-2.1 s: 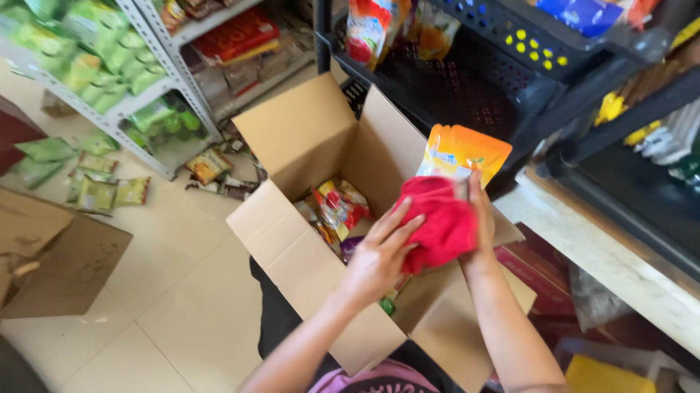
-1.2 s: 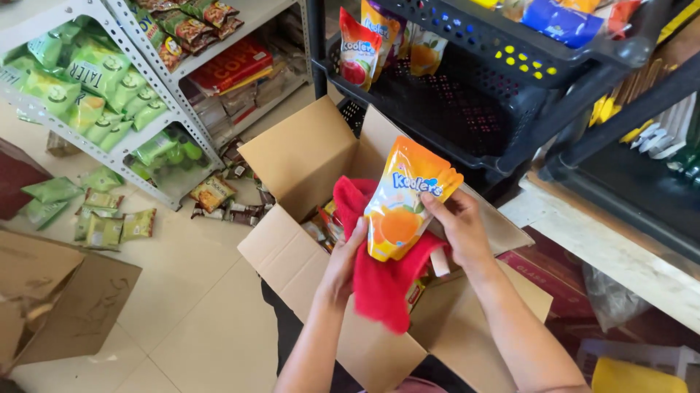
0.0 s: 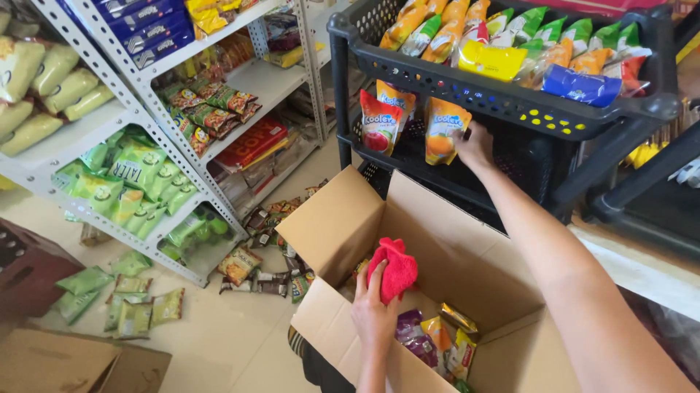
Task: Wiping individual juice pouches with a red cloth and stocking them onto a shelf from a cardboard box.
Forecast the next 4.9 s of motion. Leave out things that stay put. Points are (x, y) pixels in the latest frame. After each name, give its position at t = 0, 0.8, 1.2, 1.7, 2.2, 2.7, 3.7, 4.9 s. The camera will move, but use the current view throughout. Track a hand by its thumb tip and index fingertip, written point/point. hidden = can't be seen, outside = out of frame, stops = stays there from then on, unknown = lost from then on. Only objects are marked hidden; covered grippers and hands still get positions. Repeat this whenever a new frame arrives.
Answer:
red cloth: (393, 270) (393, 272) (380, 283) (355, 290) (367, 285) (431, 269) (485, 275) (483, 301)
orange juice pouch: (436, 333) (436, 333) (436, 333) (436, 333) (448, 289) (476, 304) (476, 329) (490, 249)
left hand: (399, 296)/(384, 261) (395, 297)/(387, 264) (378, 305)/(365, 279) (357, 297)/(338, 291) (364, 284)/(361, 284) (437, 283)/(421, 253) (465, 296)/(462, 272) (489, 324)/(513, 294)
right hand: (457, 133)/(462, 132) (427, 144)/(436, 137) (434, 149)/(465, 122) (429, 315)/(425, 314) (456, 299)/(465, 292) (458, 316)/(458, 283) (454, 347)/(449, 327) (529, 226)/(503, 254)

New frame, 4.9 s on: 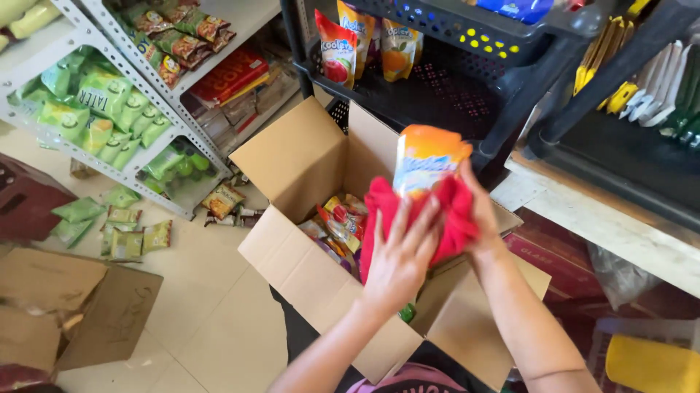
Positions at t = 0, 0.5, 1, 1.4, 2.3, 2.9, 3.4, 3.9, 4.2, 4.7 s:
red cloth: (421, 222) (383, 233) (409, 246) (458, 232) (351, 181) (379, 229) (438, 267) (368, 240) (385, 232) (364, 242)
orange juice pouch: (428, 169) (411, 194) (423, 201) (436, 175) (410, 225) (447, 181) (446, 180) (387, 221) (416, 230) (401, 258)
left hand: (426, 243)/(449, 215) (403, 216)/(386, 209) (393, 252)/(399, 211) (444, 261)/(456, 222) (315, 157)/(331, 171) (363, 235)/(367, 213) (405, 284)/(426, 256) (382, 226)/(376, 215) (397, 224)/(396, 215) (372, 234)/(368, 228)
right hand: (479, 151)/(448, 178) (436, 166)/(429, 145) (451, 174)/(429, 185) (464, 163)/(434, 149) (410, 203)/(407, 206) (483, 139)/(432, 141) (483, 152)/(452, 127) (449, 212)/(442, 168) (424, 234)/(424, 223) (404, 256)/(400, 256)

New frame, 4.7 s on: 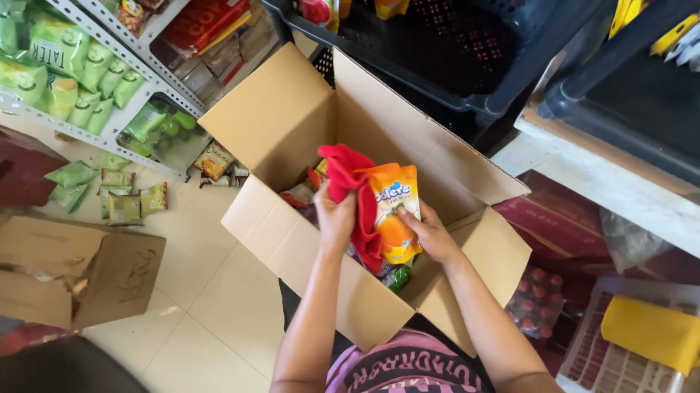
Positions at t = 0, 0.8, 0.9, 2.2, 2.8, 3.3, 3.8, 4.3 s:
red cloth: (353, 196) (309, 178) (357, 193) (362, 205) (314, 209) (288, 228) (238, 283) (211, 289)
orange juice pouch: (394, 212) (419, 195) (429, 172) (400, 176) outside outside stops
purple juice pouch: hidden hidden hidden hidden (381, 226) (381, 226) (381, 226) (393, 194)
left hand: (362, 187)/(357, 180) (306, 174)/(307, 169) (339, 200)/(338, 195) (350, 198)/(349, 185) (295, 205)/(290, 188) (264, 230)/(257, 212) (287, 281)/(285, 267) (328, 237)/(318, 226)
right hand: (397, 209)/(393, 209) (433, 189)/(431, 195) (424, 182)/(434, 173) (418, 193)/(408, 174) outside (401, 7)/outside (378, 196)/(377, 182) (394, 192)/(393, 183)

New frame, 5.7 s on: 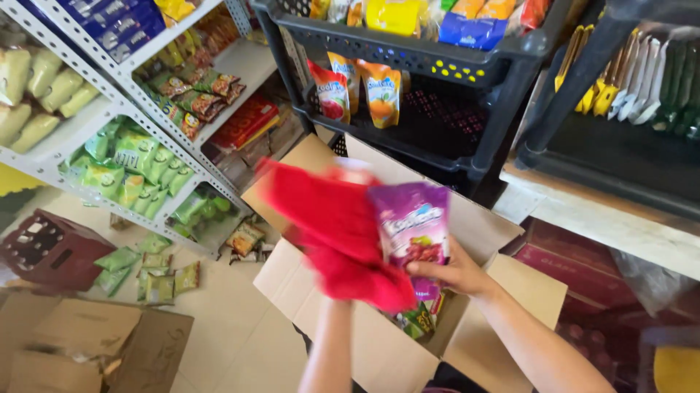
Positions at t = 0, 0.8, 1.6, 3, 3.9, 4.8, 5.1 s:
red cloth: (337, 235) (420, 236) (431, 223) (416, 221) (405, 239) (419, 227) (370, 191)
purple juice pouch: (413, 235) (438, 285) (411, 185) (435, 176) (436, 273) (440, 278) (441, 243)
left hand: (344, 222)/(334, 217) (411, 226)/(402, 217) (413, 219)/(413, 190) (442, 259)/(433, 241) (392, 197)/(393, 191) (410, 222)/(420, 191) (363, 169)/(361, 151)
right hand: (400, 267)/(395, 250) (412, 284)/(414, 268) (464, 186)/(412, 199) (419, 209)/(452, 160) (431, 251)/(425, 241) (431, 254)/(428, 249) (436, 198)/(415, 214)

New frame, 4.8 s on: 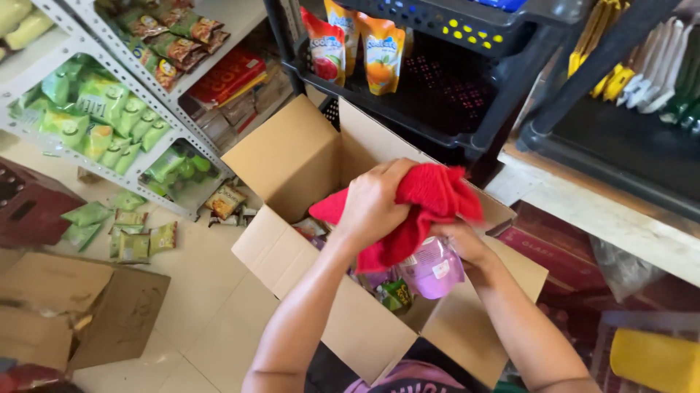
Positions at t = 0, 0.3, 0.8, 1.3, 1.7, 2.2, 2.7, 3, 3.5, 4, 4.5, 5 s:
red cloth: (416, 207) (369, 166) (393, 261) (418, 269) (450, 262) (356, 225) (368, 188) (381, 235) (366, 208) (347, 208) (342, 209) (248, 286)
purple juice pouch: (430, 260) (438, 225) (451, 200) (454, 175) (433, 169) (371, 196) (403, 159) (437, 158) (405, 192) (382, 70) (366, 49) hidden
left hand: (407, 202)/(421, 169) (363, 141)/(362, 120) (389, 250)/(400, 219) (393, 269)/(408, 251) (432, 277)/(458, 242) (375, 199)/(367, 192) (384, 209)/(376, 162) (375, 240)/(382, 222) (376, 199)/(368, 190) (357, 226)/(341, 206) (349, 225)/(335, 204) (205, 266)/(222, 241)
right hand: (423, 235)/(419, 230) (435, 179)/(410, 193) (481, 161)/(434, 167) (497, 132)/(450, 137) (472, 147)/(441, 135) (446, 171)/(440, 120) (418, 160)/(414, 176) (498, 127)/(440, 119) (414, 191)/(416, 176) (401, 80)/(400, 58) (376, 66)/(390, 64) (356, 195)/(358, 191)

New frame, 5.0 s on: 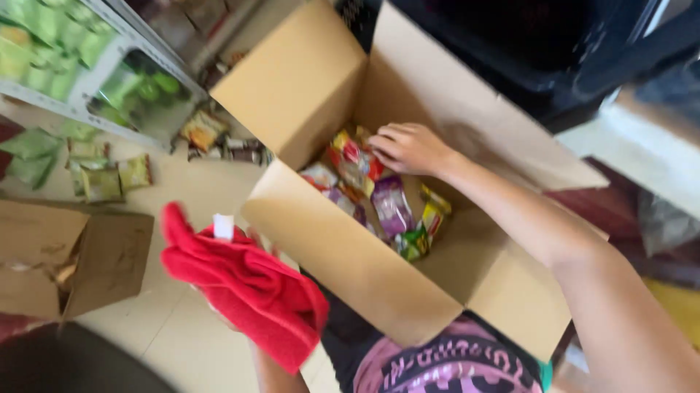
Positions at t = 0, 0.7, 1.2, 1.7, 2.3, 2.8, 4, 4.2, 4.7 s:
red cloth: (249, 286) (240, 253) (479, 208) (484, 220) (506, 210) (525, 306) (490, 186) (492, 173) (538, 220)
purple juice pouch: (390, 206) (402, 178) (457, 196) (495, 291) (493, 278) (535, 278) (549, 263) (548, 256) (546, 242)
left hand: (188, 270)/(205, 230) (226, 246)/(240, 221) (469, 244)/(482, 212) (470, 266)/(469, 203) (513, 250)/(501, 204) (508, 319)/(478, 318) (510, 176)/(512, 130) (504, 195)/(508, 165) (564, 202)/(587, 167)
right hand: (372, 149)/(373, 142) (403, 189)/(403, 182) (467, 169)/(433, 175) (438, 290)/(437, 278) (517, 166)/(448, 196) (524, 192)/(457, 170) (542, 161)/(469, 155) (586, 149)/(470, 139) (552, 165)/(487, 146)

